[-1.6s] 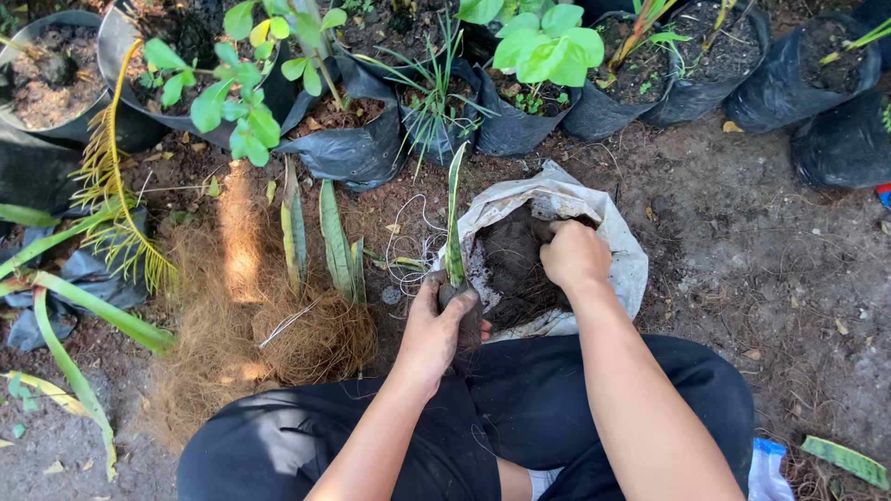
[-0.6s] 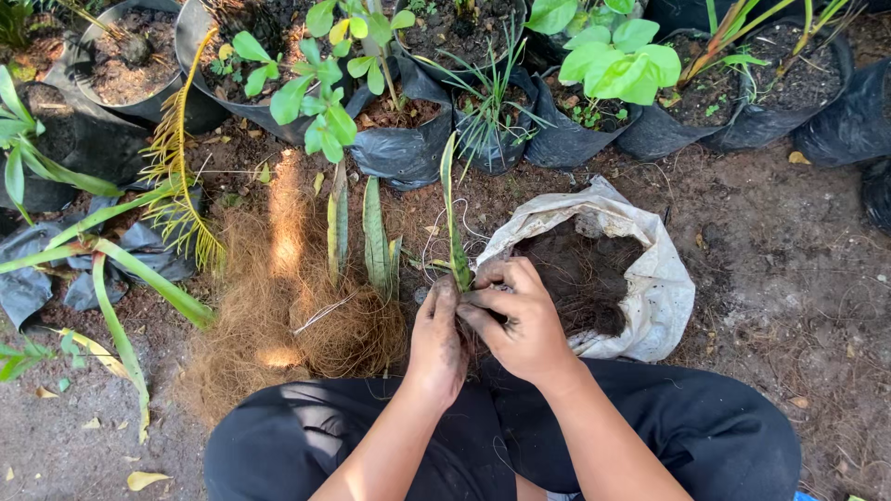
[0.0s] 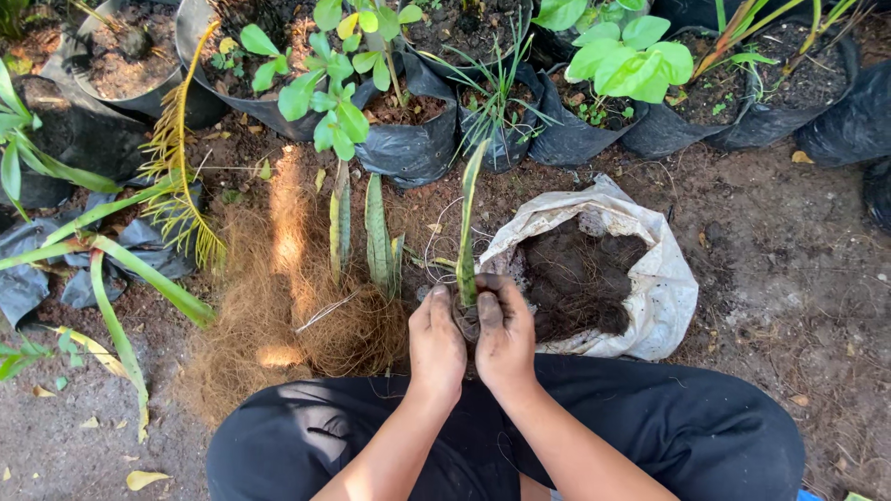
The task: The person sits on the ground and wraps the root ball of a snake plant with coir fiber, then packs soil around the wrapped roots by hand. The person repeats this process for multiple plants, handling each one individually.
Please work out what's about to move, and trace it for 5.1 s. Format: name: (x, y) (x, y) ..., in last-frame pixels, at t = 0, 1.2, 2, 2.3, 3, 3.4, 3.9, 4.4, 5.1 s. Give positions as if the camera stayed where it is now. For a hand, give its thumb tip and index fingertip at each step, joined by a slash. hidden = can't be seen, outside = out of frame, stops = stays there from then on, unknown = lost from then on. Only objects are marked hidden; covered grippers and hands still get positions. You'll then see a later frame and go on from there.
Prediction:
snake plant with soil root ball: (468, 292) (470, 292) (466, 290) (457, 296) (501, 272) (468, 289) (452, 289) (452, 289) (443, 296)
left hand: (441, 292)/(465, 302) (454, 294)/(474, 277) (468, 296)/(476, 272) (484, 313)/(483, 290) (424, 273)/(427, 246) (451, 295)/(467, 259) (468, 299)/(466, 284) (459, 290)/(463, 282) (450, 301)/(464, 277)
right hand: (484, 296)/(474, 286) (496, 279)/(489, 264) (538, 274)/(514, 226) (537, 256)/(515, 246) (482, 302)/(482, 282) (485, 290)/(481, 263) (465, 358)/(466, 282) (460, 343)/(454, 293) (511, 293)/(491, 251)

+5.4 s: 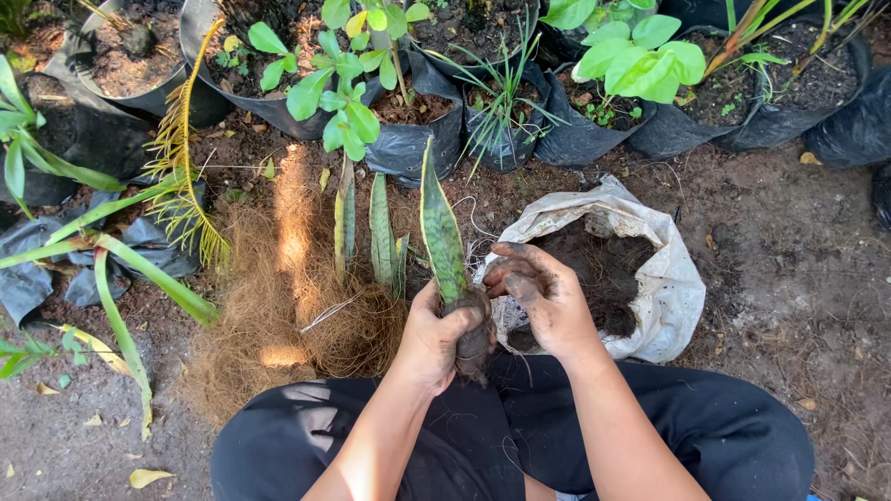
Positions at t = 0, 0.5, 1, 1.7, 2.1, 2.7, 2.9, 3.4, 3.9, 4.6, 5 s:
snake plant with soil root ball: (457, 295) (486, 272) (475, 289) (475, 278) (496, 273) (479, 281) (467, 280) (460, 275) (452, 274) (480, 282) (503, 282)
left hand: (482, 310)/(478, 284) (446, 279)/(442, 243) (458, 279)/(461, 257) (449, 267)/(469, 264) (435, 273)/(453, 247) (486, 286)/(491, 282) (481, 286)/(479, 281) (448, 270)/(464, 272) (452, 271)/(458, 263) (482, 278)/(489, 279) (508, 293)/(506, 278)
right hand: (509, 279)/(496, 250) (470, 300)/(471, 267) (491, 293)/(473, 284) (467, 313)/(476, 263) (496, 283)/(480, 283) (506, 272)/(520, 238) (490, 354)/(487, 263) (466, 349)/(474, 267) (462, 344)/(467, 262) (527, 280)/(512, 274) (550, 282)/(588, 237)

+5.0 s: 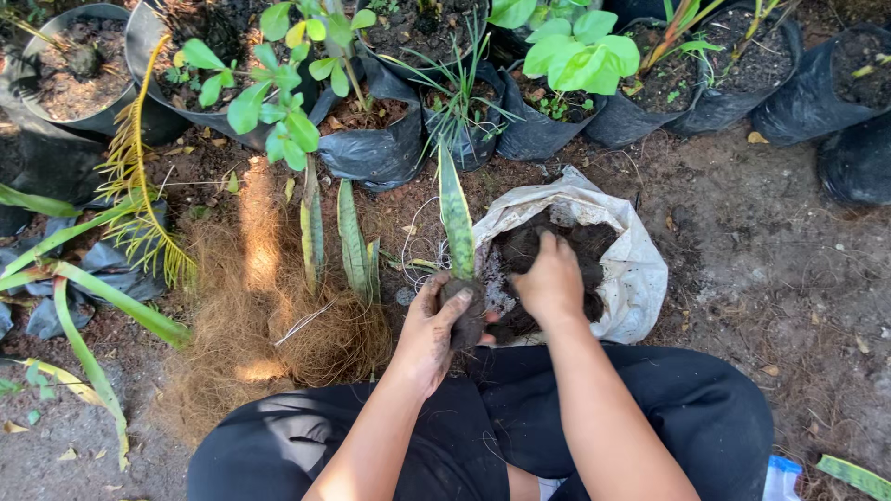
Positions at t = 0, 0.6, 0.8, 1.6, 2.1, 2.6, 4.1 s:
snake plant with soil root ball: (462, 281) (457, 281) (457, 280) (449, 273) (449, 269) (461, 272) (444, 261)
clump of dark soil: hidden (550, 235) (600, 215) (506, 268) (503, 270) (494, 263) hidden
left hand: (467, 291)/(466, 277) (467, 295)/(443, 263) (464, 292)/(447, 255) (468, 297)/(460, 281) (460, 290)/(458, 277) (478, 303)/(471, 286) (449, 296)/(443, 272)
right hand: (513, 277)/(545, 231) (540, 247)/(556, 236) (600, 228)/(598, 211) (503, 292)/(496, 262) (499, 291)/(493, 260) (495, 271)/(505, 251) (576, 237)/(608, 227)

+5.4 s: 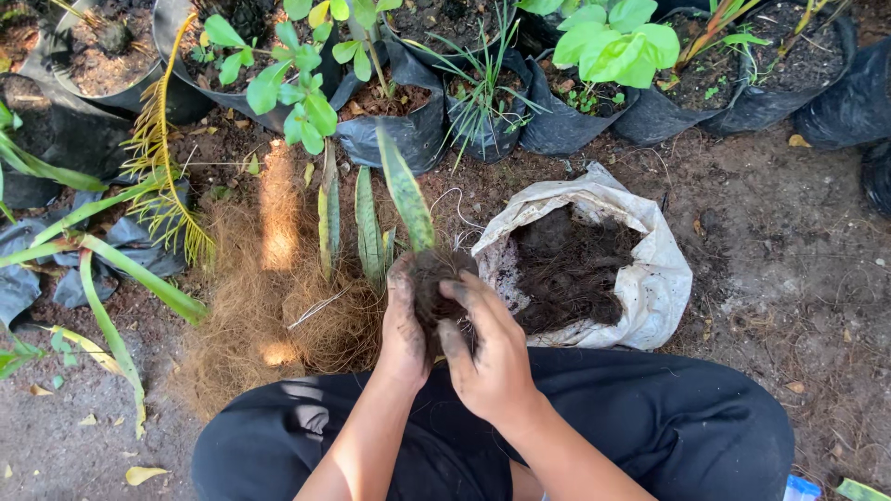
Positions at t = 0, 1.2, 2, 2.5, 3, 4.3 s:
snake plant with soil root ball: (429, 262) (454, 278) (459, 296) (473, 292) (448, 298) (459, 294)
left hand: (405, 277)/(414, 253) (468, 310)/(447, 257) (438, 287)/(468, 292) (459, 295)/(475, 284) (465, 308)/(469, 290) (472, 307)/(472, 280)
right hand: (448, 331)/(449, 296) (443, 344)/(475, 266) (452, 322)/(462, 271) (515, 288)/(483, 266) (524, 275)/(496, 262) (493, 290)/(512, 256)

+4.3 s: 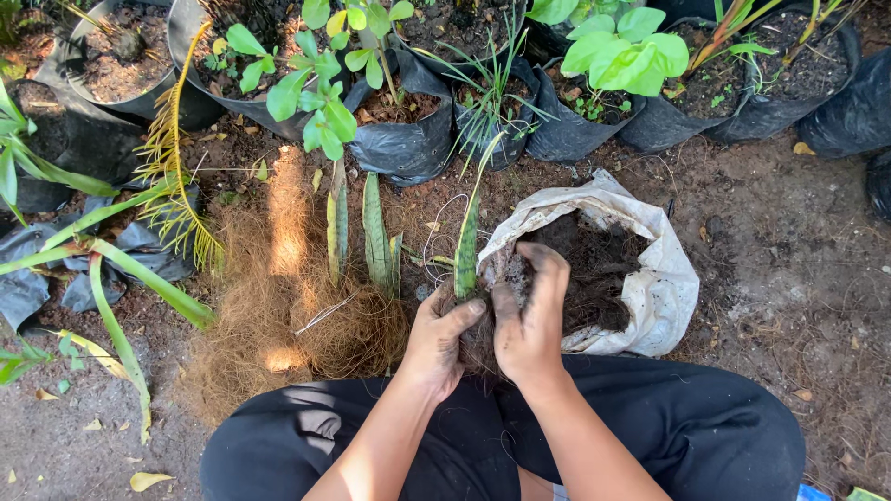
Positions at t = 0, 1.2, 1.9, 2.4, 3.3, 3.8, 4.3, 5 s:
snake plant with soil root ball: (465, 292) (439, 292) (432, 290) (441, 276) (443, 277) (450, 286) (452, 287) (469, 278)
left hand: (478, 305)/(478, 278) (460, 303)/(459, 280) (439, 278)/(444, 277) (457, 296)/(449, 261) (435, 284)/(445, 269) (437, 285)/(454, 276) (449, 285)/(469, 265) (424, 281)/(451, 262)
right hand: (500, 288)/(518, 255) (441, 359)/(458, 283) (440, 383)/(458, 264) (443, 352)/(461, 259) (461, 332)/(459, 274) (450, 355)/(461, 282) (440, 363)/(455, 280) (449, 324)/(468, 271)

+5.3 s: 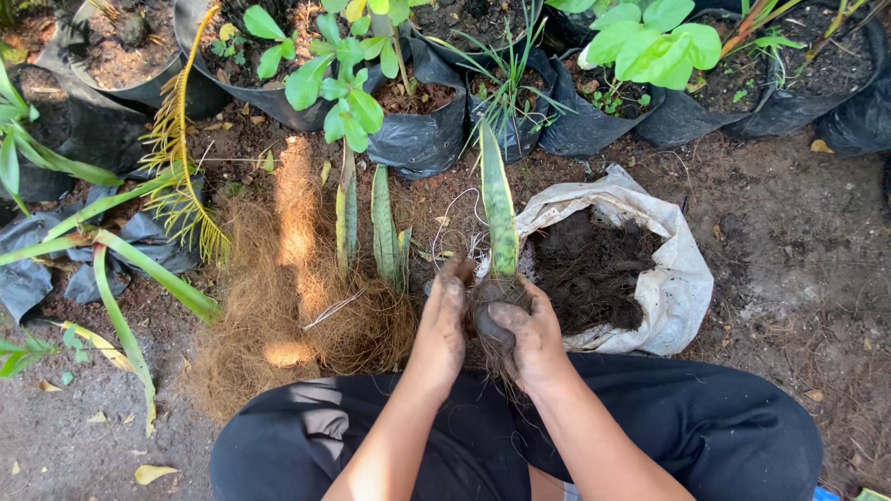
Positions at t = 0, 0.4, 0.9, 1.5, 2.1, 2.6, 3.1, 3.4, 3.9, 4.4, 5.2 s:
snake plant with soil root ball: (501, 281) (465, 280) (464, 280) (464, 281) (466, 277) (467, 279) (469, 281) (465, 286) (460, 291) (464, 290) (487, 286)
left hand: (451, 281)/(460, 255) (460, 285)/(472, 278) (449, 276)/(466, 271) (443, 281)/(464, 279) (469, 293)/(477, 281) (452, 280)/(469, 275) (436, 281)/(464, 280) (438, 279)/(463, 279) (440, 285)/(466, 277) (438, 287)/(459, 274) (445, 306)/(449, 256)
right hand: (492, 313)/(483, 282) (481, 303)/(490, 255) (463, 351)/(470, 271) (455, 365)/(477, 268) (463, 371)/(475, 263) (462, 373)/(462, 267) (457, 373)/(462, 280) (457, 372)/(459, 293) (460, 371)/(471, 296) (458, 369)/(465, 299) (482, 322)/(490, 272)

